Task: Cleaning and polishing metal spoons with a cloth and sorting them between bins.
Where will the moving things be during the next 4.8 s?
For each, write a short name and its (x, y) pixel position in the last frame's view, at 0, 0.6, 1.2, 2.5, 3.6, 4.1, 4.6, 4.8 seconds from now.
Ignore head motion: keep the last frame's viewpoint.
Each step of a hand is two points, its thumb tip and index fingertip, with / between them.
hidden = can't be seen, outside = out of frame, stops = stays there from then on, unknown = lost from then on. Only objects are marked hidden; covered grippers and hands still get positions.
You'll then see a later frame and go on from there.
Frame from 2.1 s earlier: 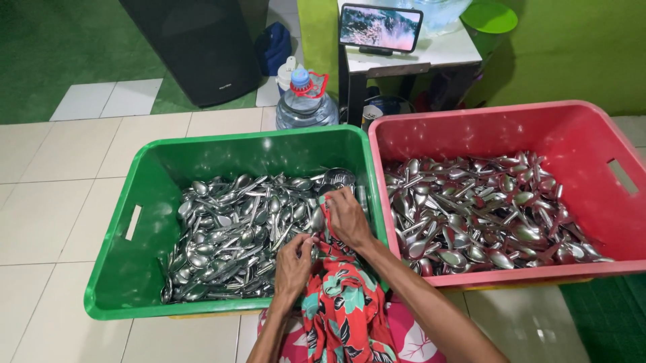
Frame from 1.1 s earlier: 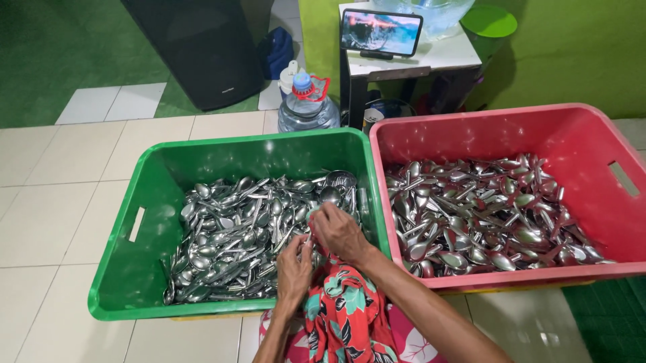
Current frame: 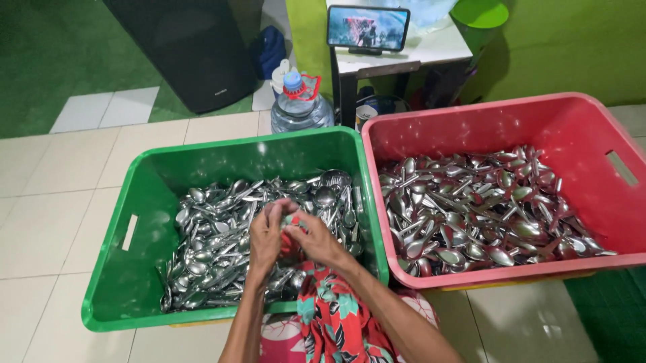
red floral cloth: (331, 308) (335, 309) (338, 314) (337, 288) (337, 314) stops
metal spoon: (284, 212) (277, 203) (305, 164) hidden hidden hidden hidden hidden
left hand: (281, 206)/(293, 204) (274, 202)/(294, 210) (243, 155)/(262, 153) (273, 235)/(271, 236) (302, 240)/(309, 253) stops
right hand: (286, 232)/(283, 227) (312, 212)/(304, 201) (300, 246)/(298, 245) (341, 197)/(347, 202) (318, 216)/(319, 215) (320, 216)/(322, 215) (313, 227)/(313, 219) (327, 214)/(329, 207)

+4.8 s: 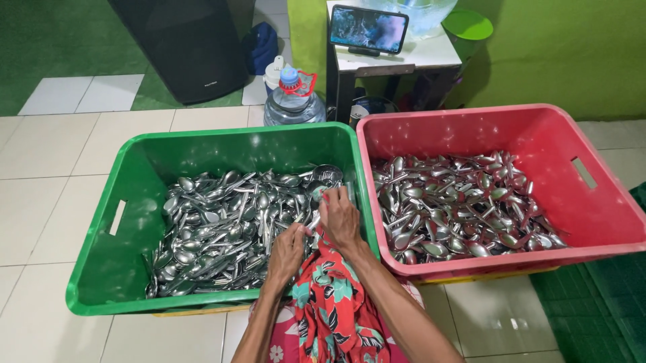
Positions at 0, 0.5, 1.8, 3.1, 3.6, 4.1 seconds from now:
red floral cloth: (332, 300) (333, 301) (330, 287) (333, 284) (331, 297) (334, 293)
metal spoon: (312, 222) (290, 213) (281, 195) (322, 181) (275, 208) (282, 183)
left hand: (297, 229)/(310, 237) (288, 225)/(298, 229) (285, 223)/(294, 221) (312, 231)/(311, 230) (270, 193)/(277, 202) (264, 189)/(272, 195)
right hand: (323, 202)/(325, 195) (304, 206)/(300, 198) (330, 195)/(326, 192) (324, 194)/(325, 187) (294, 229)/(294, 232) (304, 216)/(307, 221)

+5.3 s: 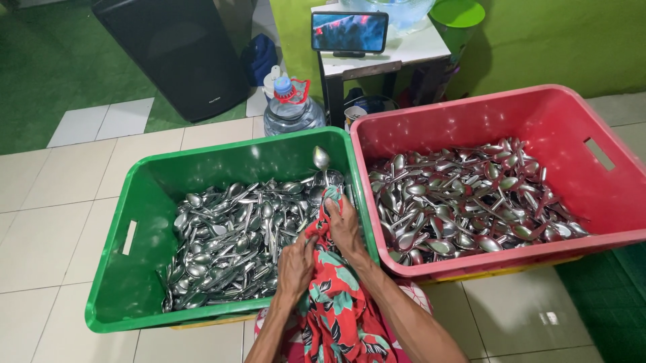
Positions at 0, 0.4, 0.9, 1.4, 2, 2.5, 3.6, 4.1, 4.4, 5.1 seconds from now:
red floral cloth: (336, 292) (334, 302) (334, 295) (335, 309) (337, 315) (335, 314) stops
metal spoon: (322, 166) (270, 206) (259, 204) (296, 233) (284, 234) (280, 237) (265, 244) (264, 218) (234, 194) (297, 228)
left hand: (314, 238)/(320, 231) (257, 214)/(262, 182) (252, 233)/(256, 235) (289, 244)/(295, 254) (275, 245)/(277, 241) (276, 243)/(273, 248) (254, 240)/(254, 251) (282, 226)/(296, 224) (244, 213)/(258, 211) (289, 243)/(299, 246)
right hand: (329, 200)/(330, 209) (302, 228)/(306, 235) (326, 202)/(320, 212) (310, 219)/(303, 208) (296, 233)/(286, 230) (297, 236)/(287, 236) (288, 248)/(290, 249) (294, 237)/(296, 241) (301, 231)/(300, 234) (310, 210)/(311, 208)

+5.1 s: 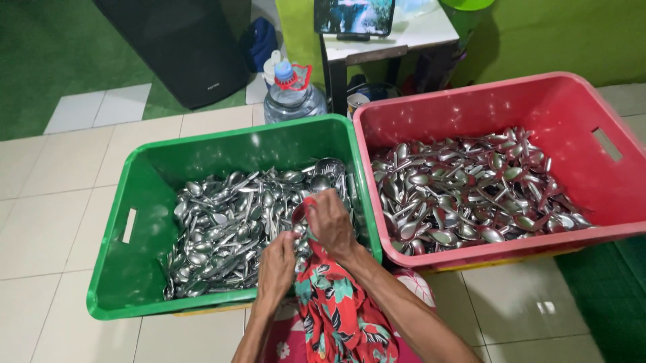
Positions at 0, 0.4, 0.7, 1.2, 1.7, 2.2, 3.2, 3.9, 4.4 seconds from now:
red floral cloth: (334, 302) (333, 298) (332, 309) (339, 290) (333, 280) (330, 280) (341, 287) stops
metal spoon: (299, 220) (288, 232) (274, 184) hidden hidden hidden hidden hidden hidden
metal spoon: hidden hidden hidden hidden hidden (260, 190) (327, 190) (326, 190) (317, 204)
left hand: (290, 235)/(300, 238) (280, 249)/(284, 246) (280, 210)/(283, 196) (280, 213)/(282, 209) (288, 231)/(284, 234) (273, 206)/(269, 204) (325, 221)/(320, 223) (320, 225)/(326, 229) (307, 223)/(318, 230)
right hand: (312, 202)/(313, 200) (318, 208)/(315, 203) (306, 230)/(308, 221) (345, 195)/(341, 200) (326, 198)/(326, 193) (322, 202)/(319, 196) (328, 194)/(325, 196) (325, 194)/(325, 207) (319, 199)/(320, 206)

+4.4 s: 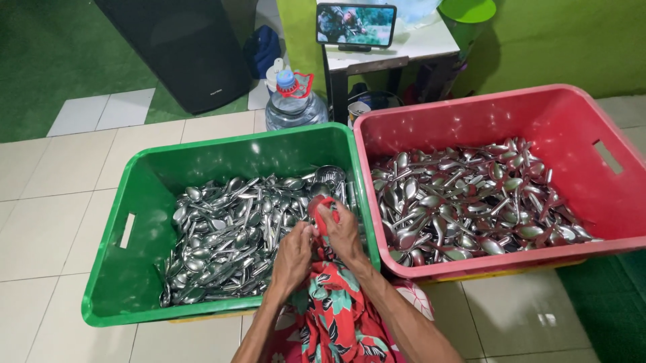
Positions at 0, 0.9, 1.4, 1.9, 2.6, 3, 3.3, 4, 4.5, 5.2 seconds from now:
red floral cloth: (338, 300) (332, 301) (334, 298) (334, 304) (336, 304) (341, 302) (339, 300) (329, 311) stops
metal spoon: (315, 212) (298, 222) (305, 225) (303, 233) (302, 209) (329, 196) (327, 207) (237, 212) (289, 218) (299, 204)
left hand: (305, 231)/(316, 238) (285, 242)/(299, 245) (287, 239)/(300, 243) (296, 249)/(304, 257) (296, 243)/(293, 215) (331, 252)/(326, 254) (324, 247)/(319, 266) (217, 198)/(233, 197) (275, 203)/(289, 205) (297, 209)/(309, 207)
right hand: (317, 207)/(318, 213) (319, 208)/(318, 205) (326, 209)/(322, 197) (310, 209)/(304, 209) (304, 222)/(300, 219) (328, 199)/(322, 205) (324, 204)/(321, 208) (290, 257)/(295, 264) (299, 238)/(296, 223) (304, 227)/(297, 230)

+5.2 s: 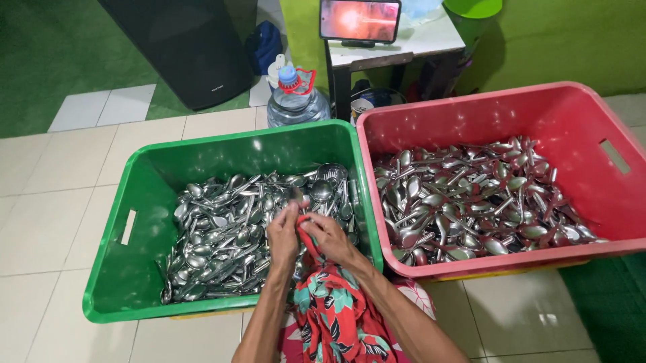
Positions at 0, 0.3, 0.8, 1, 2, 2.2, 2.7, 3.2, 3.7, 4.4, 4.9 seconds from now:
red floral cloth: (332, 308) (331, 300) (333, 296) (333, 299) (332, 312) (334, 314) (332, 315) (334, 300) (331, 292) stops
metal spoon: (297, 200) (292, 207) (302, 211) (302, 217) (259, 214) (267, 185) hidden hidden hidden hidden hidden
metal spoon: hidden hidden hidden hidden hidden hidden hidden hidden hidden (291, 204) (307, 218)
left hand: (295, 205)/(307, 203) (286, 212)/(298, 218) (293, 231)/(302, 225) (296, 231)/(302, 224) (263, 220)/(254, 218) (276, 193)/(267, 187) (268, 220)/(270, 216) (270, 223)/(271, 222) (296, 236)/(295, 239) (291, 220)/(295, 222) (301, 230)/(308, 242)
right hand: (302, 223)/(295, 226) (317, 218)/(314, 206) (316, 204)/(313, 199) (313, 207)/(310, 202) (293, 262)/(290, 254) (294, 261)/(296, 254) (298, 251)/(298, 244) (337, 208)/(331, 194) (325, 210)/(322, 199) (329, 208)/(326, 197) (317, 200)/(311, 192)

